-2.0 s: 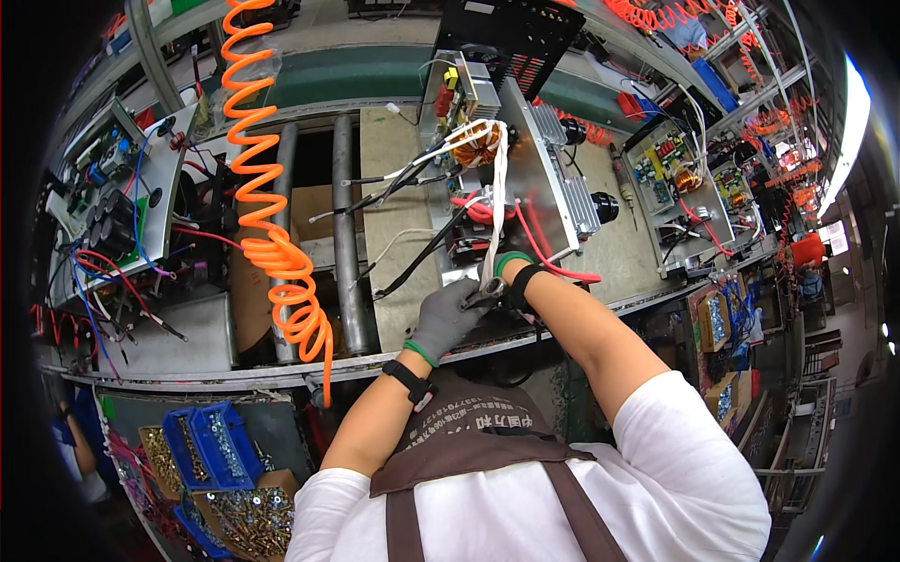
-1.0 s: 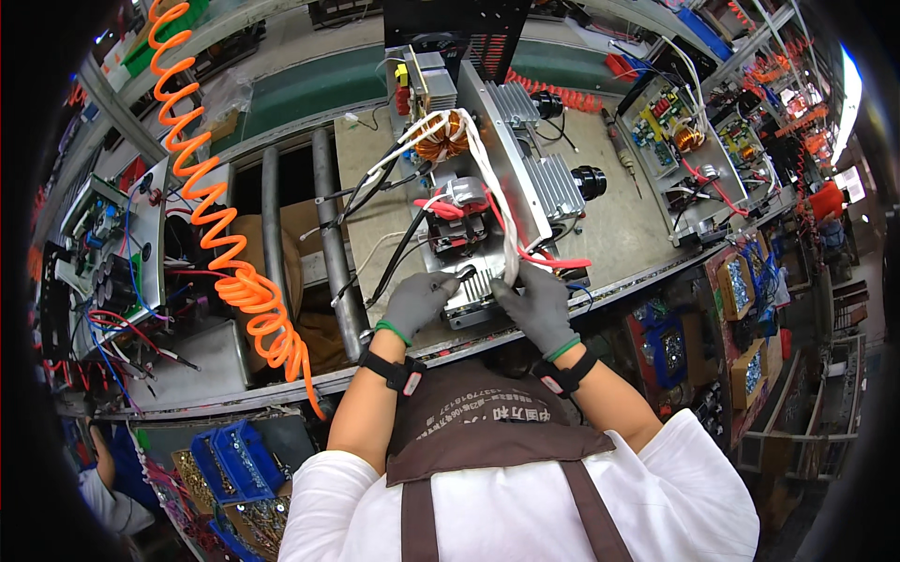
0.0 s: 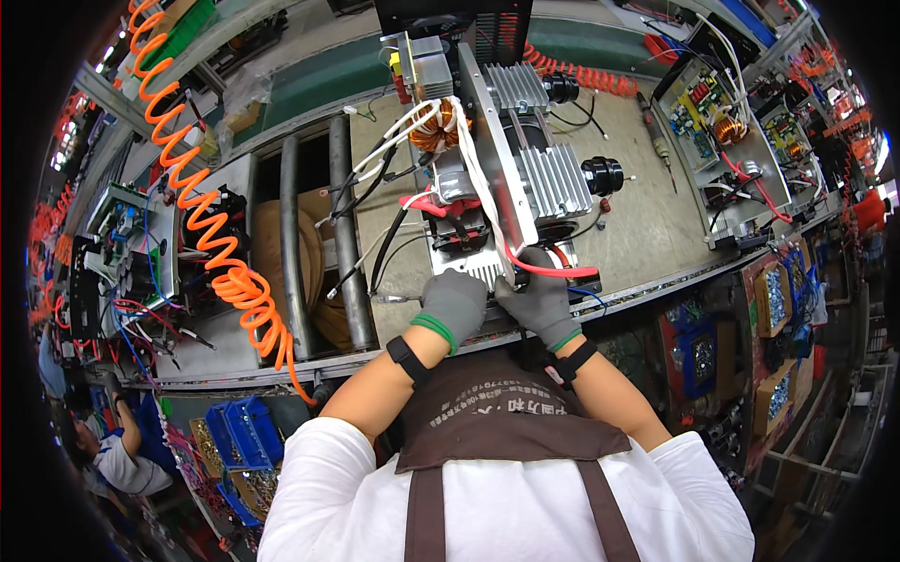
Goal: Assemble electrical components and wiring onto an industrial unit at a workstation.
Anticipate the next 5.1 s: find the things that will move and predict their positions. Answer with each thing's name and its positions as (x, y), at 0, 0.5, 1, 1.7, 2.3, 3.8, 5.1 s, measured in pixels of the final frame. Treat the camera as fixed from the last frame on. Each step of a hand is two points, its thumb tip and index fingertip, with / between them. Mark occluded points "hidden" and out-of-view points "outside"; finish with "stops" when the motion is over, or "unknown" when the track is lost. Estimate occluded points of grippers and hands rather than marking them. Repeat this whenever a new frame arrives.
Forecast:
silver ratchet wrench: (436, 298) (420, 293) (428, 294) (425, 295) (428, 295) (429, 293) (414, 291)
right hand: (501, 280)/(515, 257) (501, 282)/(516, 256) (501, 282)/(516, 258) (502, 281)/(516, 258) (502, 282)/(518, 253) (525, 301)/(526, 285) (619, 264)/(614, 264)

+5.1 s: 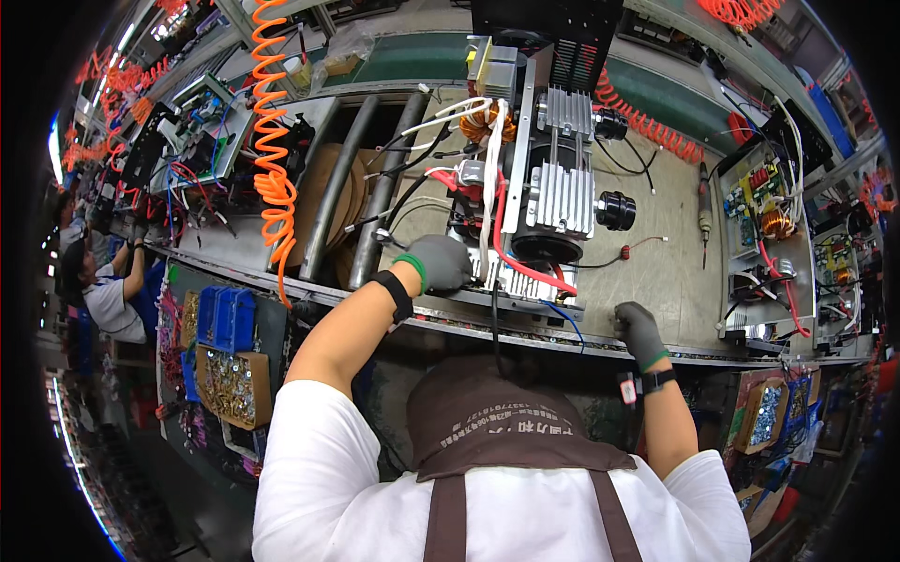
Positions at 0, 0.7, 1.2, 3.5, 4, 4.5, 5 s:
silver ratchet wrench: (419, 257) (433, 259) (440, 262) (484, 188) (509, 188) (503, 218) (506, 217)
thick white cable bundle: (491, 187) (491, 187) (491, 187) (498, 178) (503, 171) (504, 160) (513, 180)
left hand: (464, 279)/(461, 273) (467, 281)/(471, 279) (467, 278)/(467, 278) (489, 199)/(490, 207) (514, 195)/(520, 187) (509, 215)/(506, 182) (517, 217)/(514, 175)
right hand: (619, 313)/(615, 312) (564, 347)/(565, 341) (583, 298)/(588, 295) (493, 152)/(517, 133) (516, 148)/(521, 135) (508, 129)/(533, 124) (513, 137)/(522, 126)

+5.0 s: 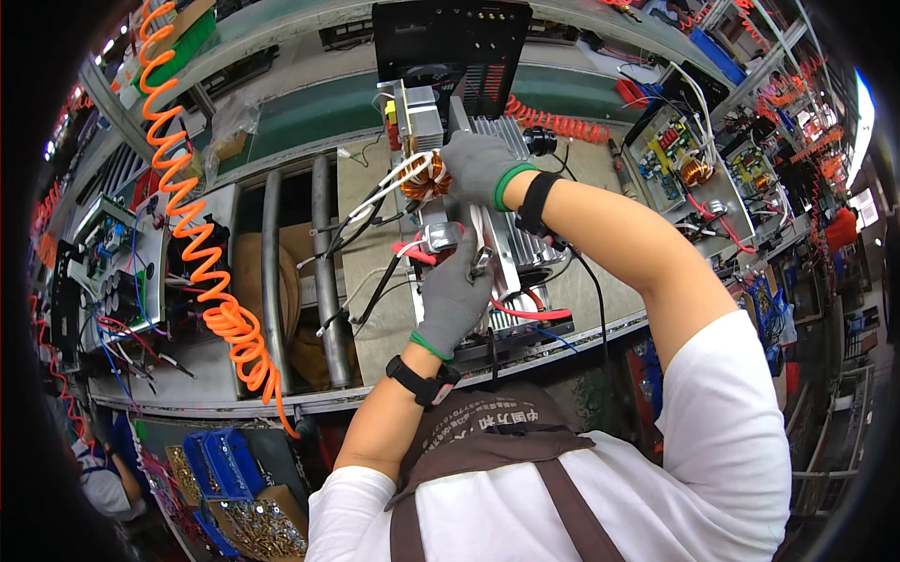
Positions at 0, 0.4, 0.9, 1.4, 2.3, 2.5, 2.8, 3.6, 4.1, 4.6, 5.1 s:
silver ratchet wrench: (478, 267) (467, 307) (473, 304) (475, 306) (418, 435) (368, 421) (286, 506) (256, 516) stops
left hand: (492, 266)/(474, 225) (491, 291)/(470, 255) (490, 291)/(476, 257) (491, 297)/(476, 261) (400, 400)/(408, 395) (384, 436)/(378, 421) (299, 510)/(286, 504) outside outside outside outside/(377, 554)
right hand: (455, 183)/(459, 169) (452, 171)/(467, 159) (452, 181)/(464, 160) (453, 184)/(467, 158) (535, 344)/(523, 343) (528, 337)/(521, 336) (512, 344)/(504, 344) (441, 385)/(429, 379) (448, 401)/(439, 399) (475, 416)/(463, 415) (514, 402)/(496, 396)

